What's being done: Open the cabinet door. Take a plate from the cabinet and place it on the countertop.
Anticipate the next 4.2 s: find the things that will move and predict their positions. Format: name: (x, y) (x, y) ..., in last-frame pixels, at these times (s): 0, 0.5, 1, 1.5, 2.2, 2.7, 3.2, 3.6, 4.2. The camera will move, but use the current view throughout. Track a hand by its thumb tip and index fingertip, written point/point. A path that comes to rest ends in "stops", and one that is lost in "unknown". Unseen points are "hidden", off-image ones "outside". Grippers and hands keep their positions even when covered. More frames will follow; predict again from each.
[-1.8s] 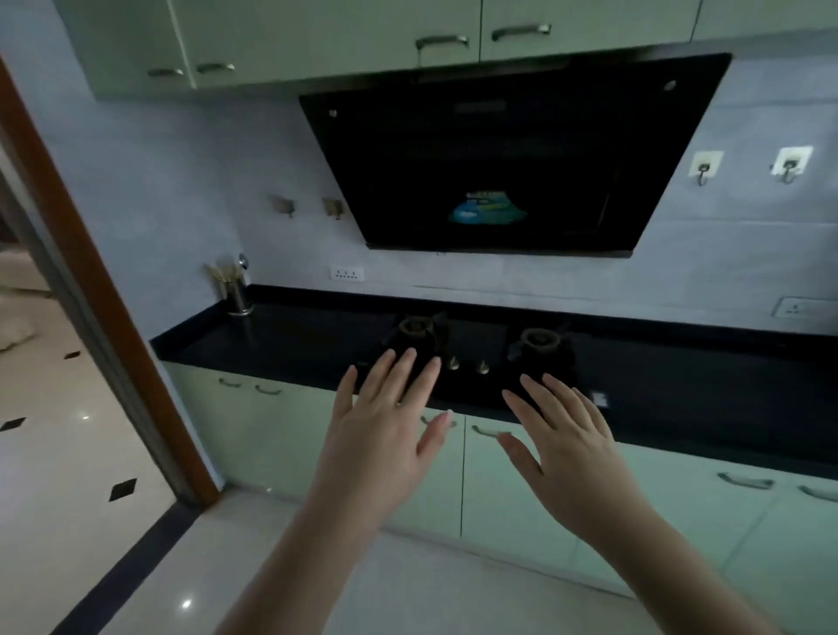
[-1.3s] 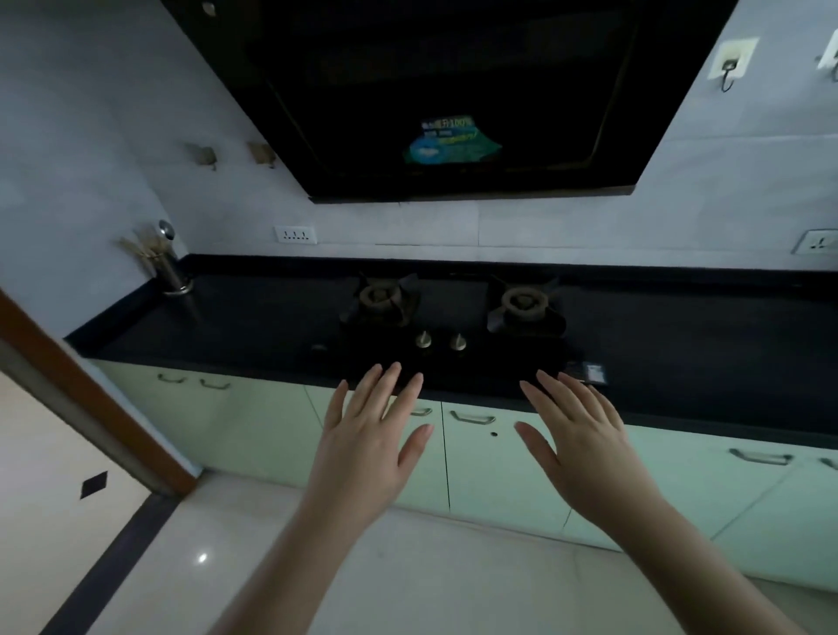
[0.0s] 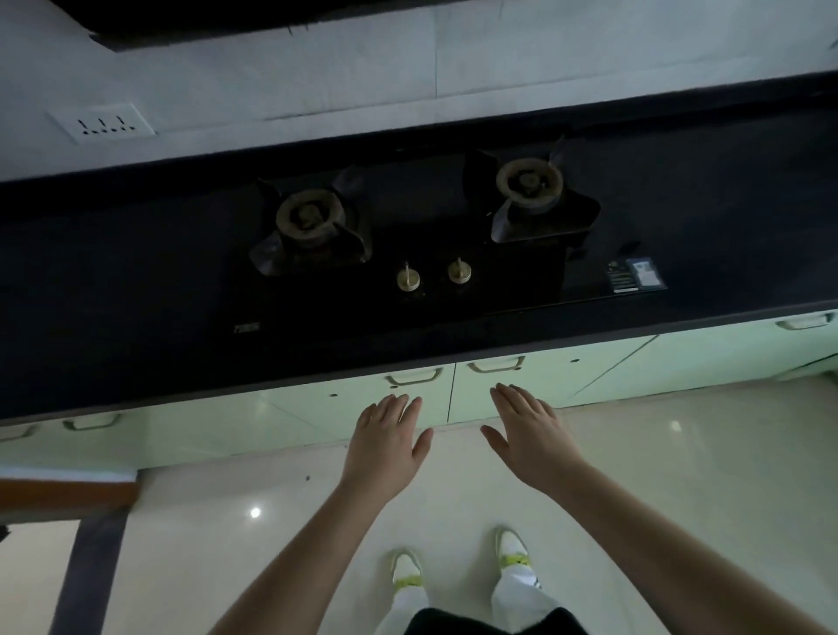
pale green cabinet door: (356, 406) (356, 406) (364, 419) (337, 435) (323, 452) (327, 457) (317, 482) (282, 492) (265, 491)
pale green cabinet door: (540, 376) (540, 376) (544, 388) (576, 412) (598, 431) (645, 429) stops
left hand: (427, 428)/(414, 396) (437, 401)/(419, 370) (446, 421)/(425, 414) (419, 481)/(389, 490) (405, 527)/(385, 529) (396, 525)/(382, 525) (339, 583)/(320, 571) (257, 609)/(247, 599) (293, 558)/(283, 544)
right hand: (483, 421)/(494, 381) (468, 392)/(482, 363) (471, 403)/(493, 401) (531, 469)/(556, 471) (620, 537)/(624, 521) (599, 496)/(608, 481) (451, 494)/(453, 455) (389, 514)/(394, 466) (383, 508)/(397, 458)

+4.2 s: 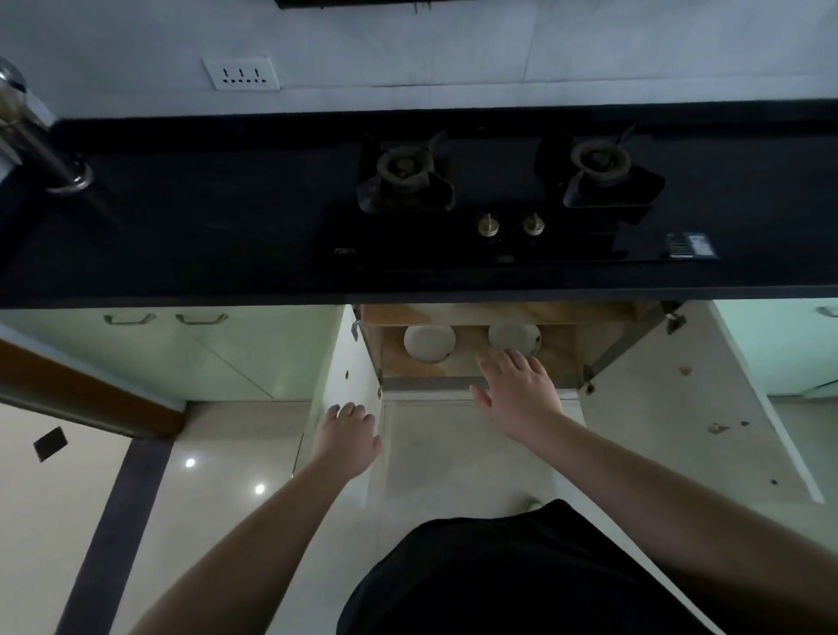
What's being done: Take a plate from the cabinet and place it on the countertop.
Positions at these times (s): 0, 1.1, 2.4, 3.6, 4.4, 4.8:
white plate with cartoon rim: hidden hidden (435, 290) (439, 290) (443, 356) (461, 412)
left hand: (376, 432)/(364, 426) (453, 345)/(437, 321) (421, 297)/(409, 281) (410, 297)/(405, 288) (409, 382)/(400, 363) (403, 446)/(397, 412)
right hand: (471, 382)/(481, 350) (478, 339)/(482, 319) (458, 305)/(459, 289) (467, 292)/(466, 283) (477, 370)/(478, 351) (519, 434)/(513, 407)

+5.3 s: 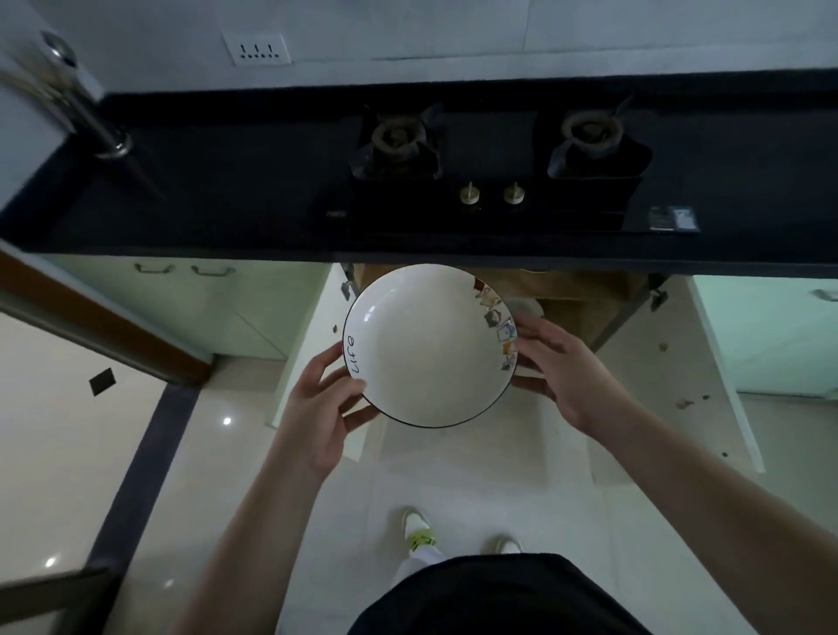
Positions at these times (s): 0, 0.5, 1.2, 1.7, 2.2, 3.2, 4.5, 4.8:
white plate with cartoon rim: (431, 346) (377, 421) (39, 544) outside outside (44, 196) (127, 190) (132, 192)
left hand: (362, 391)/(356, 348) (305, 497)/(291, 450) outside outside outside outside (70, 187)/(78, 173) (76, 188)/(84, 175)
right hand: (512, 339)/(502, 320) (458, 388)/(446, 370) (122, 482)/(82, 478) (52, 397)/(21, 389) outside (65, 174)/(63, 165) (134, 179)/(150, 174) (138, 180)/(154, 176)

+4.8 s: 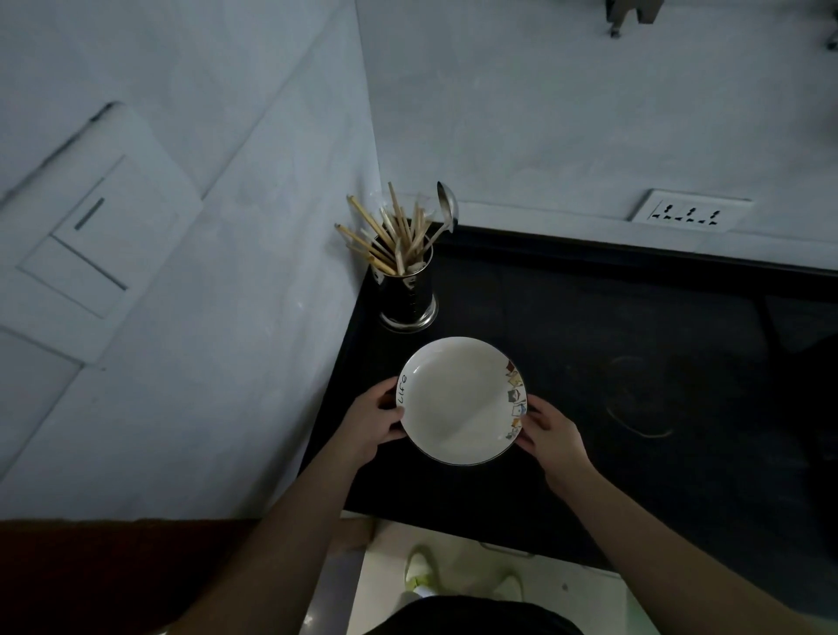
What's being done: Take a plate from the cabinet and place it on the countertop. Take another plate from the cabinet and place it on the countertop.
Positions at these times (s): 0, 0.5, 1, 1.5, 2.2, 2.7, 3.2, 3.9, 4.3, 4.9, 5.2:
left hand: (406, 410)/(403, 377) (409, 407)/(404, 376) (417, 422)/(409, 394) (514, 489)/(508, 455) (483, 610)/(476, 524) outside outside outside outside outside outside
right hand: (519, 417)/(523, 396) (518, 412)/(521, 394) (568, 444)/(559, 424) (584, 508)/(579, 454) outside/(607, 589) outside outside unknown

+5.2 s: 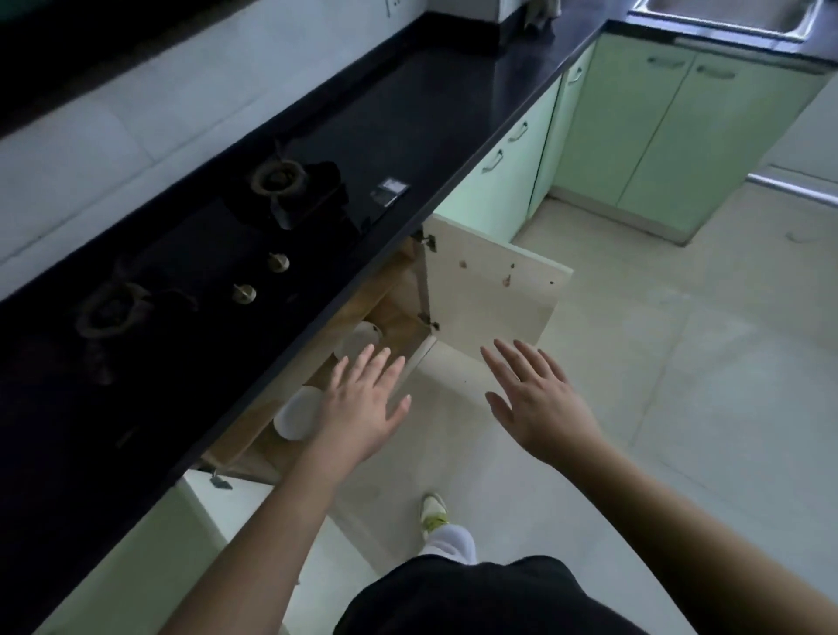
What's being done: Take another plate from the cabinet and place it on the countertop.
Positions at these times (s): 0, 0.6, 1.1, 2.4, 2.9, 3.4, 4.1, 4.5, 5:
white plate with cartoon rim: hidden hidden hidden (330, 294) (330, 294) (323, 287) (334, 293) (355, 316) (377, 328)
left hand: (406, 391)/(398, 351) (361, 336)/(347, 311) (376, 327)/(356, 316) (366, 342)/(350, 327) (346, 324)/(328, 311) (304, 303)/(291, 301) (318, 316)/(301, 311) (332, 338)/(328, 330) (352, 354)/(346, 344)
right hand: (484, 391)/(485, 343) (410, 314)/(402, 285) (417, 288)/(402, 272) (373, 327)/(364, 313) (366, 312)/(358, 297) (364, 283)/(361, 281) (368, 287)/(364, 282) (387, 301)/(379, 303) (402, 307)/(396, 308)

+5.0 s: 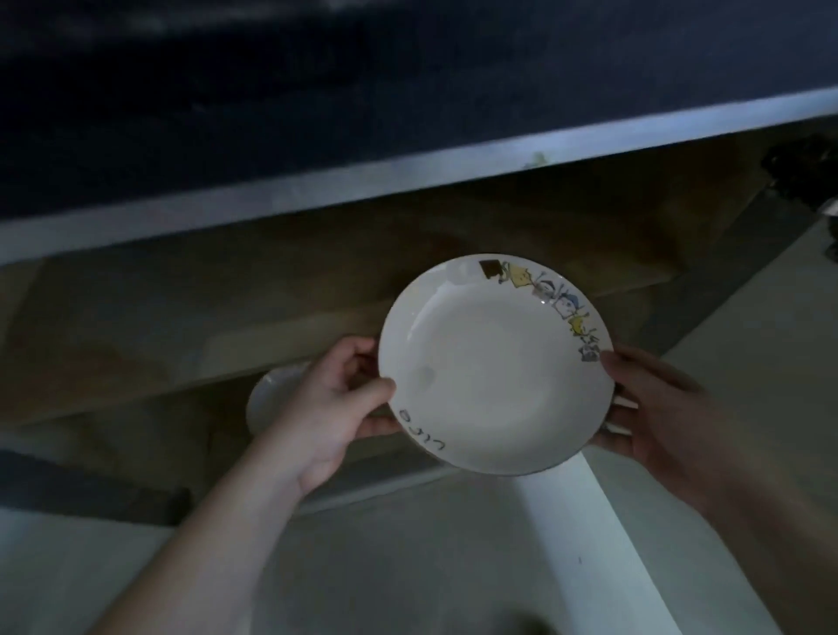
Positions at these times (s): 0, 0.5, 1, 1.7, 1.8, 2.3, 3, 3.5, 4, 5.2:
white plate with cartoon rim: (496, 364) (521, 521) hidden hidden hidden hidden hidden hidden hidden hidden
left hand: (393, 384)/(394, 352) (320, 601)/(326, 531) unknown
right hand: (598, 356)/(583, 350) (750, 509)/(677, 460) unknown

